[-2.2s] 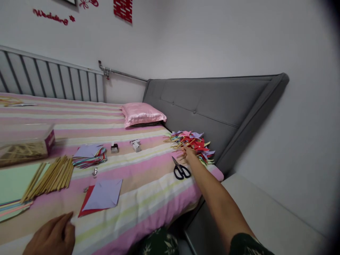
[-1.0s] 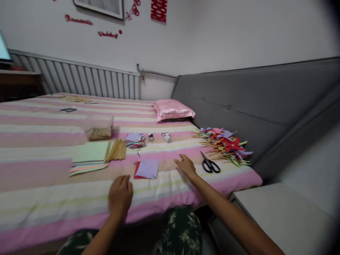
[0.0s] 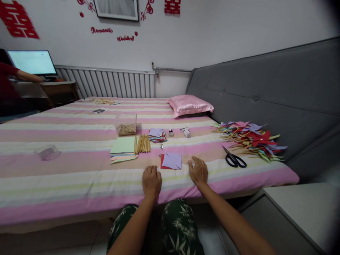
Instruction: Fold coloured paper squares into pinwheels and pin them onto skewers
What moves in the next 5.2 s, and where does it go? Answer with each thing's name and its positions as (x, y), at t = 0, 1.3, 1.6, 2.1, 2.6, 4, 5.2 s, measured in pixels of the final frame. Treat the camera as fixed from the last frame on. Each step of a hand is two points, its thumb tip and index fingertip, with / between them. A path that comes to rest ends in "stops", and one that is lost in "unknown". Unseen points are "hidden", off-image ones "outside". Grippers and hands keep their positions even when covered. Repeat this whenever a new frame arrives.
red paper square: (163, 162) (163, 162) (163, 162) (163, 162) (163, 162) (162, 141) (163, 137)
lavender paper square: (172, 161) (172, 161) (172, 161) (172, 161) (172, 161) (178, 143) (172, 138)
left hand: (156, 171)/(158, 167) (156, 171)/(158, 167) (156, 171)/(157, 167) (155, 171)/(158, 167) (160, 157)/(159, 161) (157, 134)/(155, 137) (158, 133)/(160, 132)
right hand: (191, 161)/(192, 157) (190, 161)/(191, 158) (190, 161)/(191, 158) (190, 161)/(191, 158) (188, 156)/(187, 158) (179, 135)/(180, 132) (169, 136)/(168, 136)

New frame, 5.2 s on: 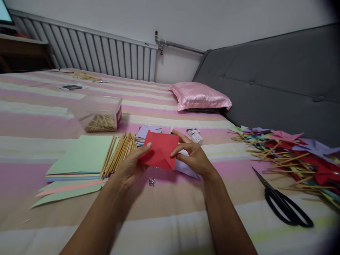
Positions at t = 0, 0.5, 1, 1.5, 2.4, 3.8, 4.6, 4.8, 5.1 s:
red paper square: (160, 150) (160, 156) (157, 165) (156, 166) (158, 164) (154, 159) (152, 156) (154, 155) (161, 150)
left hand: (152, 144)/(155, 142) (162, 151)/(161, 150) (156, 156)/(160, 157) (157, 158)/(159, 158) (160, 164)/(159, 163) (156, 157)/(154, 151) (153, 154)/(150, 149) (157, 158)/(154, 153) (154, 153)/(152, 152)
right hand: (173, 155)/(172, 156) (173, 163)/(169, 161) (166, 166)/(167, 167) (162, 165)/(167, 166) (165, 162)/(165, 161) (170, 144)/(171, 135) (169, 144)/(168, 145) (166, 148)/(164, 148) (172, 145)/(170, 145)

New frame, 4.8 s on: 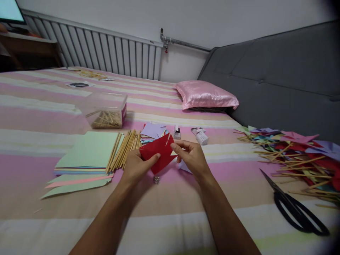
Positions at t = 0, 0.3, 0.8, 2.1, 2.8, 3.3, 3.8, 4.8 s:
red paper square: (159, 152) (165, 148) (158, 156) (160, 165) stops
left hand: (162, 155)/(158, 150) (159, 150)/(157, 149) (138, 138)/(158, 145) (160, 156)/(164, 155) (163, 159)/(166, 159) (163, 160)/(169, 160) (165, 165)/(169, 159) (163, 161)/(165, 158)
right hand: (171, 145)/(169, 145) (177, 143)/(175, 142) (172, 158)/(168, 158) (177, 169)/(168, 170) (169, 170)/(169, 173) (165, 170)/(170, 170) (166, 170)/(172, 170) (168, 158)/(168, 161)

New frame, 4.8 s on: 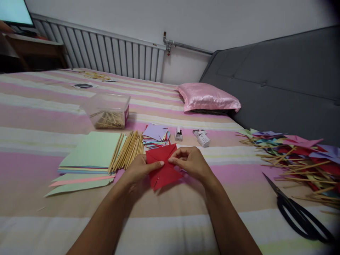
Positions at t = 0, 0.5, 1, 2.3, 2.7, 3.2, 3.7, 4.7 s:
red paper square: (164, 166) (164, 166) (156, 157) (155, 151) (156, 151) (156, 150) (161, 151) (159, 159)
left hand: (165, 162)/(167, 159) (166, 164)/(168, 158) (160, 154)/(156, 148) (159, 150)/(156, 148) (158, 151)/(158, 148) (158, 150)/(155, 146) (163, 154)/(162, 150) (161, 156)/(160, 151)
right hand: (170, 159)/(171, 162) (170, 159)/(170, 162) (176, 147)/(175, 142) (161, 153)/(165, 157) (163, 152)/(167, 157) (162, 152)/(170, 149) (167, 150)/(176, 137) (167, 153)/(174, 135)

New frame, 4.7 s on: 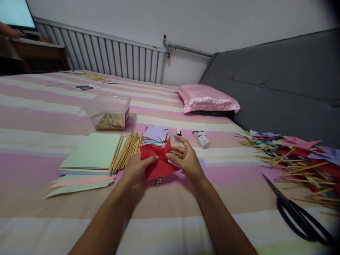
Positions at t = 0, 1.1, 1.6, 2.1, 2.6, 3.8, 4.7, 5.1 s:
red paper square: (159, 160) (154, 150) (157, 150) (159, 151) (157, 152) (164, 172) (164, 174) (161, 160)
left hand: (161, 157)/(160, 153) (155, 150)/(152, 146) (157, 150)/(154, 146) unknown
right hand: (167, 154)/(174, 137) (158, 156)/(158, 159) (161, 154)/(163, 158) (162, 155)/(163, 160) (161, 154)/(171, 145) (168, 169)/(166, 155) (167, 170)/(167, 156) (165, 159)/(165, 146)

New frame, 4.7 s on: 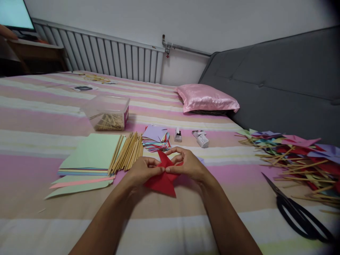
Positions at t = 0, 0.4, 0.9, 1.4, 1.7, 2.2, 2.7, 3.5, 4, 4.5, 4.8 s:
red paper square: (164, 174) (160, 160) (162, 163) (165, 166) (158, 159) (152, 154) (154, 151) (158, 153) (155, 151) (149, 152) (149, 152)
left hand: (168, 170)/(163, 171) (161, 156)/(157, 157) (164, 158)/(160, 159) (166, 164)/(157, 167) (160, 158)/(156, 159) (151, 153)/(151, 149) (155, 153)/(153, 154) (159, 155)/(158, 153) (154, 153)/(153, 155) (148, 155)/(147, 154) (149, 154)/(146, 156)
right hand: (166, 170)/(166, 155) (164, 159)/(165, 146) (164, 159)/(165, 149) (163, 161)/(165, 150) (164, 156)/(169, 143) (161, 171)/(153, 162) (156, 159)/(157, 160) (161, 155)/(163, 161) (162, 154)/(165, 157) (165, 171)/(159, 167) (165, 172)/(159, 172)

